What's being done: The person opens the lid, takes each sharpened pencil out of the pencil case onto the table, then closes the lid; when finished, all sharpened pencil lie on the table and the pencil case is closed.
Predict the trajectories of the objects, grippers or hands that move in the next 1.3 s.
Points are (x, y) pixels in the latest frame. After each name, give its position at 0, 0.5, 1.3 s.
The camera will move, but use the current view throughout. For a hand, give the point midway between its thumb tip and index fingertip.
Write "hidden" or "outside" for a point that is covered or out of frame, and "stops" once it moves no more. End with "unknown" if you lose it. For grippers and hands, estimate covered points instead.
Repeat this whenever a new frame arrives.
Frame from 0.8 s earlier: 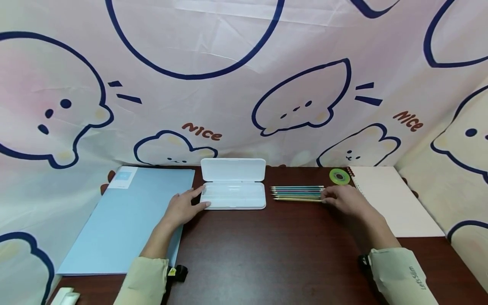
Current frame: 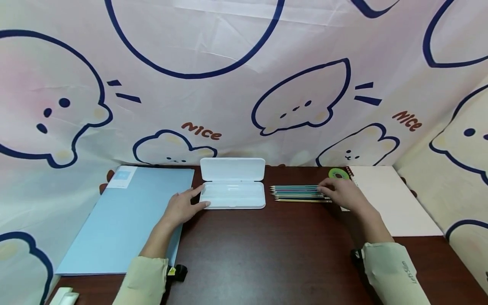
white pencil case lid: (233, 169) (233, 169) (230, 183)
right hand: (312, 189) (275, 160) (248, 178)

